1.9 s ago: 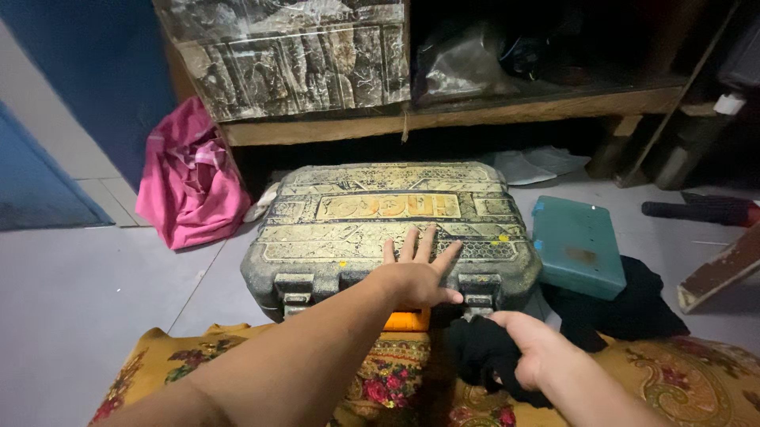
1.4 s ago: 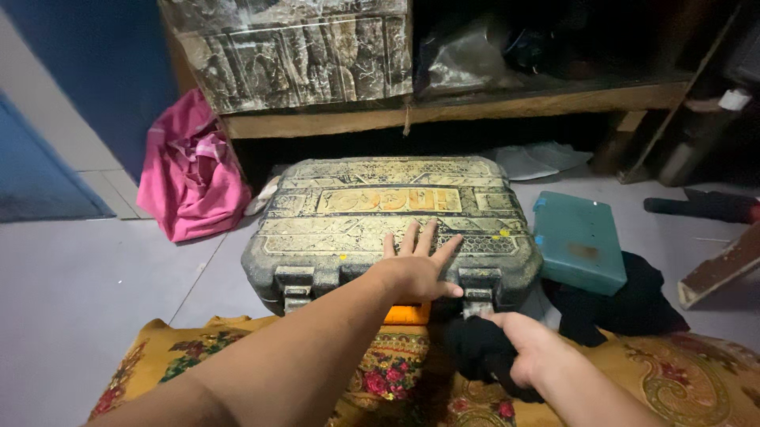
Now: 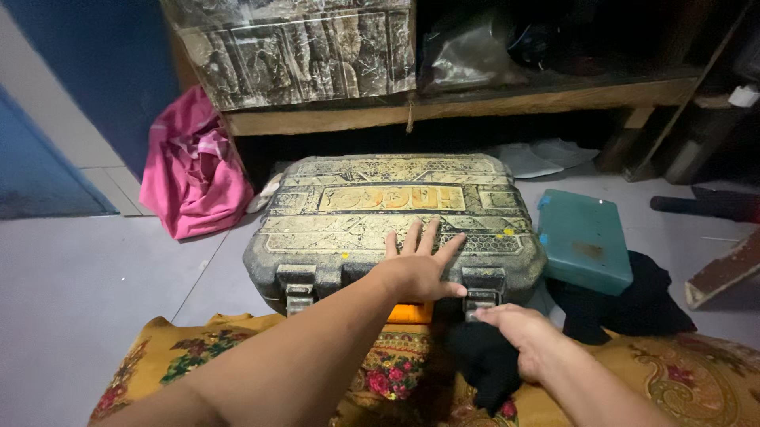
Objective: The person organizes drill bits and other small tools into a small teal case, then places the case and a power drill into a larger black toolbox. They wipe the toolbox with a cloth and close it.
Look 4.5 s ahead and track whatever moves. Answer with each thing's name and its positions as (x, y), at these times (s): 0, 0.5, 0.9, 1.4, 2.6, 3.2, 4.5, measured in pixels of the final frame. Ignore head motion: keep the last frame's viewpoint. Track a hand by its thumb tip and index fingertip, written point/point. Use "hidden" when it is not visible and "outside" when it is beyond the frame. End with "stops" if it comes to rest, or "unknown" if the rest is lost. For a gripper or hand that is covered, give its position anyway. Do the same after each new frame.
black wiping cloth: (484, 361) (472, 359) (478, 383) (460, 383) (460, 382) (462, 384) (513, 330)
left hand: (469, 294)/(462, 234) (471, 296)/(464, 236) (301, 295)/(303, 293) (299, 298)/(304, 295) (283, 292)/(282, 293) (295, 277)/(290, 282) (394, 251)/(371, 231)
right hand: (476, 312)/(471, 318) (475, 317)/(469, 317) (454, 333)/(453, 345) (448, 334)/(444, 347) (449, 335)/(444, 348) (450, 338)/(446, 347) (516, 270)/(492, 255)

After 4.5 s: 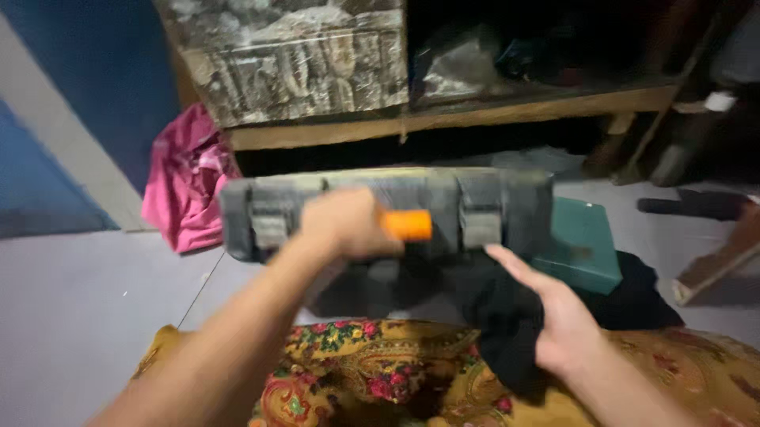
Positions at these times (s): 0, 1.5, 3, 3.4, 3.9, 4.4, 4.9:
large black toolbox with orange handle: (387, 231) (383, 200) (393, 184) (389, 189) (395, 196) (396, 199) (386, 195)
black wiping cloth: (508, 326) (515, 156) (270, 185) (250, 207) (258, 256) (407, 171) (393, 143)
left hand: (393, 252)/(371, 234) (375, 103)/(357, 104) (272, 89)/(272, 106) (252, 99)/(261, 121) (237, 104)/(252, 132) (254, 106)/(265, 117) (340, 169)/(348, 111)
right hand: (510, 268)/(487, 255) (537, 99)/(549, 88) (282, 148)/(244, 95) (252, 187)/(217, 165) (250, 246)/(216, 225) (417, 196)/(384, 154) (361, 197)/(373, 139)

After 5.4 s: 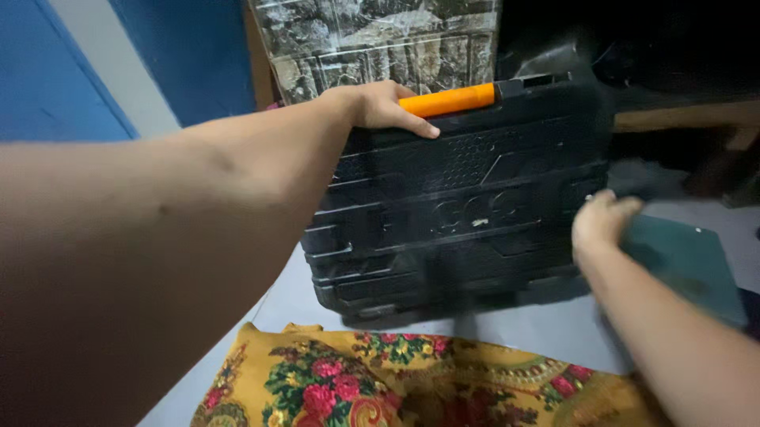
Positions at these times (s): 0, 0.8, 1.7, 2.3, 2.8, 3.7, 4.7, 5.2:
large black toolbox with orange handle: (457, 202) (447, 200) (452, 198) (452, 194) (459, 198) (484, 200) (497, 260) (477, 258)
black wiping cloth: (623, 190) (585, 187) (537, 231) (562, 253) (413, 320) (738, 306) hidden hidden
left hand: (428, 139)/(416, 106) (425, 124)/(405, 102) (428, 126)/(404, 103) (430, 121)/(407, 100) (436, 128)/(411, 105) (483, 200)/(474, 132) (441, 320)/(445, 291) (439, 333)/(445, 286)
right hand: (606, 189)/(626, 195) (556, 190)/(576, 160) (523, 199)/(520, 185) (559, 236)/(535, 199) (345, 314)/(370, 275) (740, 212)/(732, 232) (725, 207)/(651, 231) (641, 209)/(607, 229)

